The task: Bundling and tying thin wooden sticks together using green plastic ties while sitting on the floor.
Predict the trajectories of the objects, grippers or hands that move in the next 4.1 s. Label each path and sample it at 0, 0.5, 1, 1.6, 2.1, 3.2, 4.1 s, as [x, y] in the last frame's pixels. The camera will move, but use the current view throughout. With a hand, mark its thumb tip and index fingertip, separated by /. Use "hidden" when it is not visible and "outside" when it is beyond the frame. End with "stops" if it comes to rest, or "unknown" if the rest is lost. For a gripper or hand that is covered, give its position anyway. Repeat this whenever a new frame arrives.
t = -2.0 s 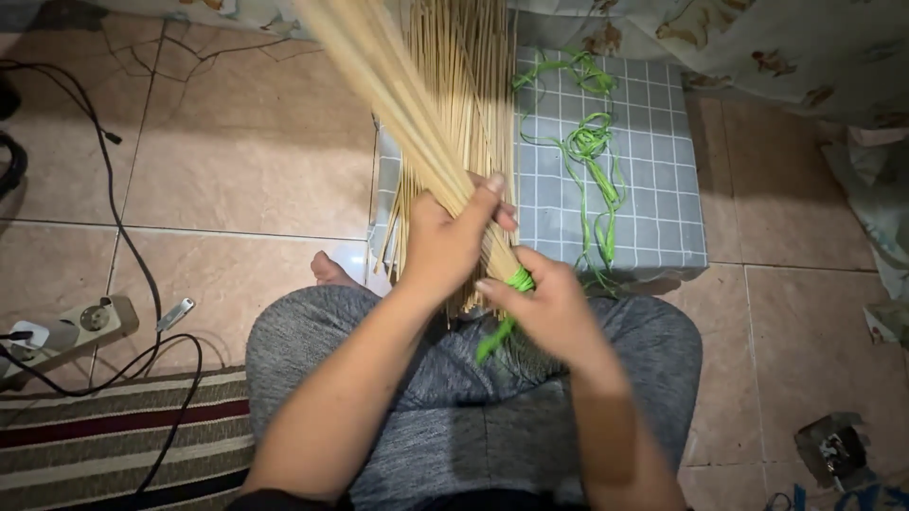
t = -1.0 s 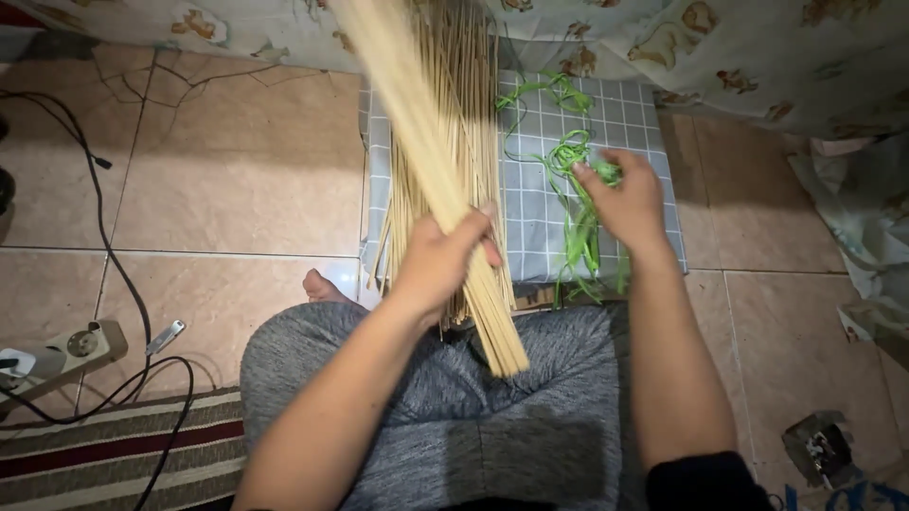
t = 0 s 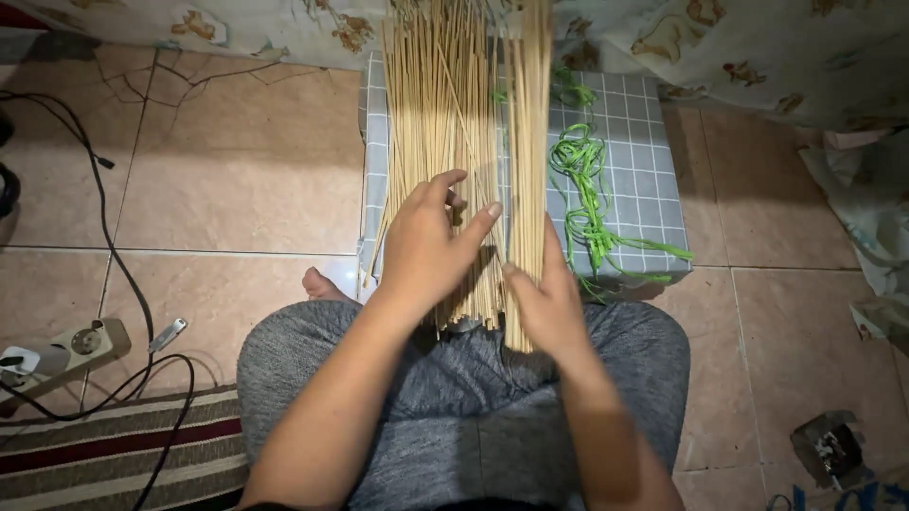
bundle of thin wooden sticks: [528, 170] [491, 166] [496, 172] hidden hidden hidden hidden
left hand: [493, 208]/[459, 179] [498, 237]/[486, 195] [509, 238]/[484, 190] [454, 206]/[427, 177] [424, 214]/[389, 190] [432, 201]/[386, 156] [438, 206]/[418, 160]
right hand: [509, 269]/[541, 218] [511, 248]/[522, 205] [521, 241]/[520, 203] [512, 246]/[514, 211] [504, 244]/[506, 210] [493, 247]/[503, 213] [465, 262]/[458, 232]

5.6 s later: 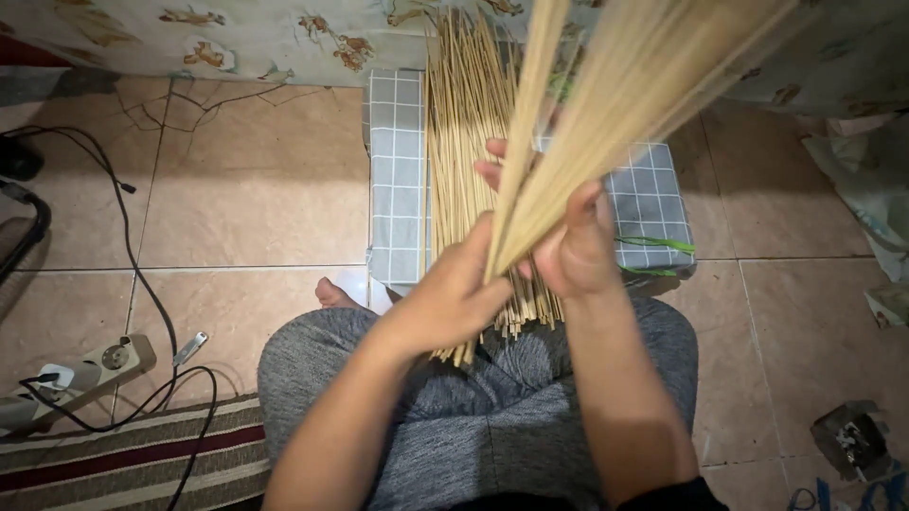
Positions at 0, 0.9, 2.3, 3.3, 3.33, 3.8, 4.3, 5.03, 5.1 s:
bundle of thin wooden sticks: [575, 163] [595, 123] [432, 108] [441, 150] [443, 150] [355, 141] [388, 110] [404, 132] [416, 133]
single thin wooden stick: hidden hidden hidden hidden hidden hidden hidden [538, 103] [465, 137]
left hand: [494, 281]/[521, 211] [479, 232]/[477, 191] [444, 180]/[435, 166] [483, 203]/[483, 200] [491, 205]/[488, 199] [431, 178]/[423, 167] [418, 173]/[409, 170] [458, 171]/[463, 175] [468, 177]/[475, 180]
right hand: [586, 169]/[535, 137] [451, 163]/[492, 76] [514, 270]/[529, 238] [501, 274]/[505, 245] [495, 270]/[498, 246] [515, 254]/[517, 247] [506, 261]/[506, 238] [526, 245]/[525, 224] [507, 242]/[505, 226]

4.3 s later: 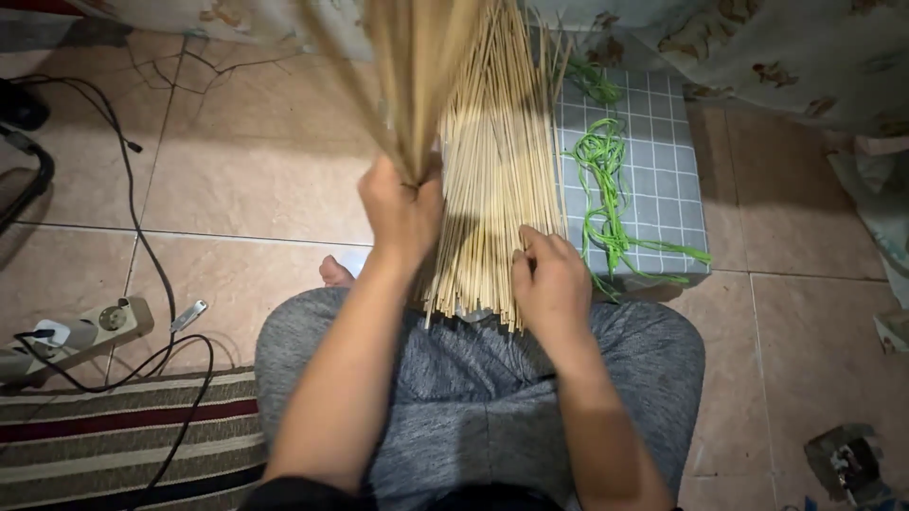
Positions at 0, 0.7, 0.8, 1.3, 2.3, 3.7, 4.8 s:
bundle of thin wooden sticks: [415, 92] [431, 116] [444, 118] [401, 101] [441, 93] [466, 66] [450, 71]
single thin wooden stick: hidden [571, 98] [492, 127] hidden hidden hidden hidden
left hand: [439, 160]/[430, 156] [483, 162]/[487, 166] [493, 168]/[498, 172] [474, 149]/[465, 146] [472, 152]/[455, 152] [451, 142]/[441, 142] [443, 164]/[432, 134]
right hand: [519, 258]/[521, 234] [543, 243]/[544, 221] [524, 238]/[524, 221] [532, 245]/[529, 239] [534, 264]/[541, 233] [601, 243]/[595, 239] [606, 240]/[600, 236]

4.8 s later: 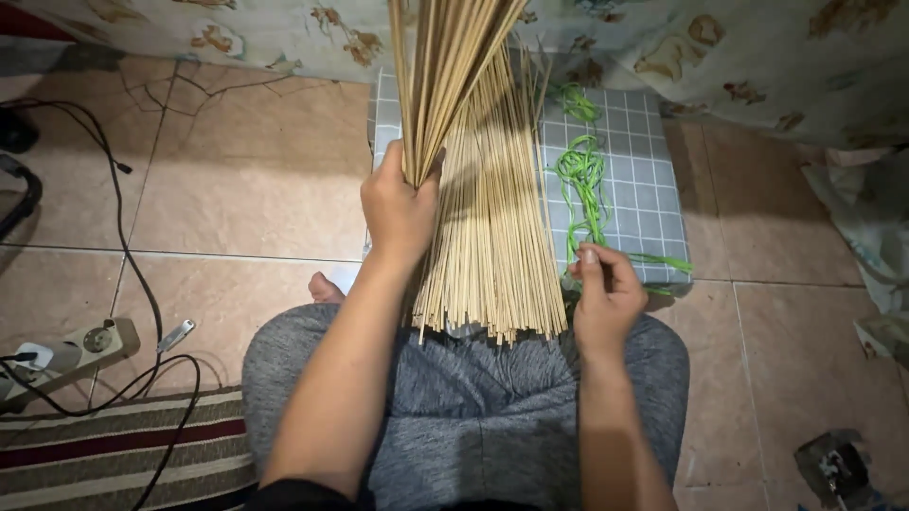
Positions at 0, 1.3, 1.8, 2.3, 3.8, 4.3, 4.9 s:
bundle of thin wooden sticks: [438, 92] [670, 174] [552, 106] [455, 93] [400, 122] [455, 117] [512, 116]
green plastic tie: hidden hidden hidden [593, 243] [558, 157] [743, 87] [498, 120]
left hand: [433, 180]/[421, 152] [528, 273]/[528, 233] [475, 207]/[474, 183] [437, 172]/[435, 152] [455, 166]/[458, 161] [488, 188]/[496, 176] [520, 234]/[520, 219]
right hand: [592, 251]/[586, 247] [559, 186]/[590, 152] [528, 209]/[570, 152] [580, 274]/[562, 259] [595, 136]/[583, 111] outside [560, 176]/[586, 130]

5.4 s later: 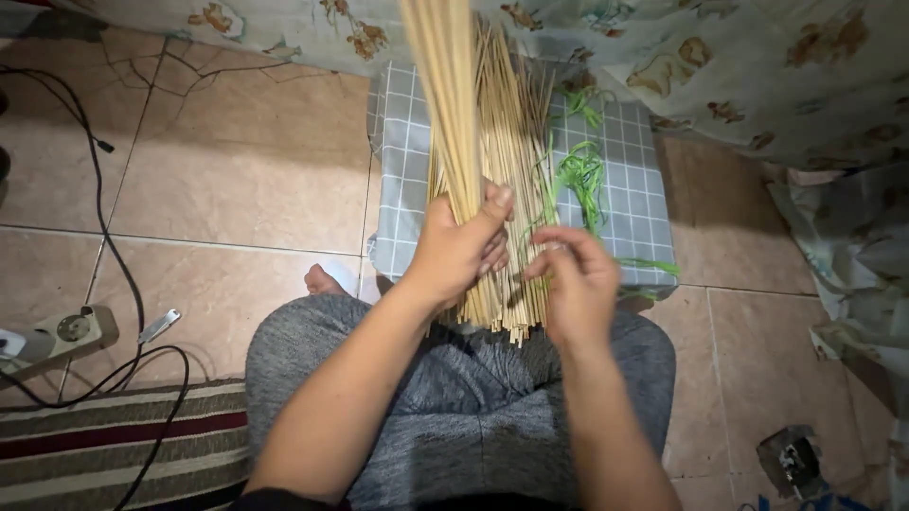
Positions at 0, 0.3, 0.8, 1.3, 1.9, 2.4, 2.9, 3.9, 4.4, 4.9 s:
bundle of thin wooden sticks: [454, 135] [451, 146] [414, 143] [245, 184] [272, 315] [263, 310] [336, 301] [390, 325] [292, 276] [259, 338]
green plastic tie: [547, 220] [537, 223] [534, 218] [532, 250] [600, 240] [566, 219] [639, 266] [694, 273] [561, 257] [598, 344]
left hand: [506, 190]/[506, 216] [515, 200]/[527, 245] [536, 246]/[461, 206] [494, 339]/[462, 302] [500, 372]/[476, 336] [508, 367]/[501, 308] [550, 341]/[543, 301] [597, 390]/[563, 356] [542, 232]/[521, 211] [523, 353]/[512, 341]
right hand: [553, 239]/[545, 227] [476, 313]/[465, 276] [481, 308]/[488, 317] [485, 317]/[495, 314] [592, 284]/[602, 225] [567, 282]/[568, 270] [592, 306]/[590, 287] [650, 310]/[629, 295] [583, 321]/[568, 313] [606, 239]/[590, 237]

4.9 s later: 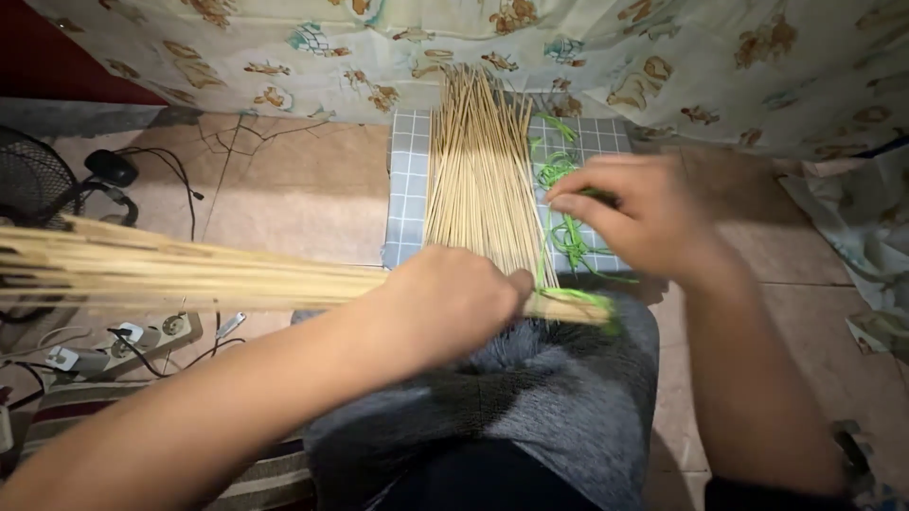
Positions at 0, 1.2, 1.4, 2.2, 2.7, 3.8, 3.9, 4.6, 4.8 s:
bundle of thin wooden sticks: [284, 281] [263, 305] [267, 289] [293, 325] [280, 311] [360, 393] [360, 399] [430, 363] [432, 352]
green plastic tie: [561, 294] [517, 261] [541, 304] [512, 269] [503, 274] [484, 266] [477, 266] [491, 263] [485, 250]
left hand: [492, 299]/[484, 293] [464, 253]/[465, 254] [479, 296]/[476, 296] [466, 290]/[470, 275] [452, 278]/[456, 281] [494, 285]/[488, 290] [485, 273]/[470, 276] [490, 237]/[491, 239] [479, 224]/[481, 224]
right hand: [563, 209]/[550, 210] [549, 302]/[536, 304] [550, 245]/[541, 238] [535, 344]/[528, 339] [534, 336]/[531, 325] [513, 315]/[510, 342] [523, 317]/[515, 339] [512, 268]/[501, 286] [510, 244]/[498, 254]

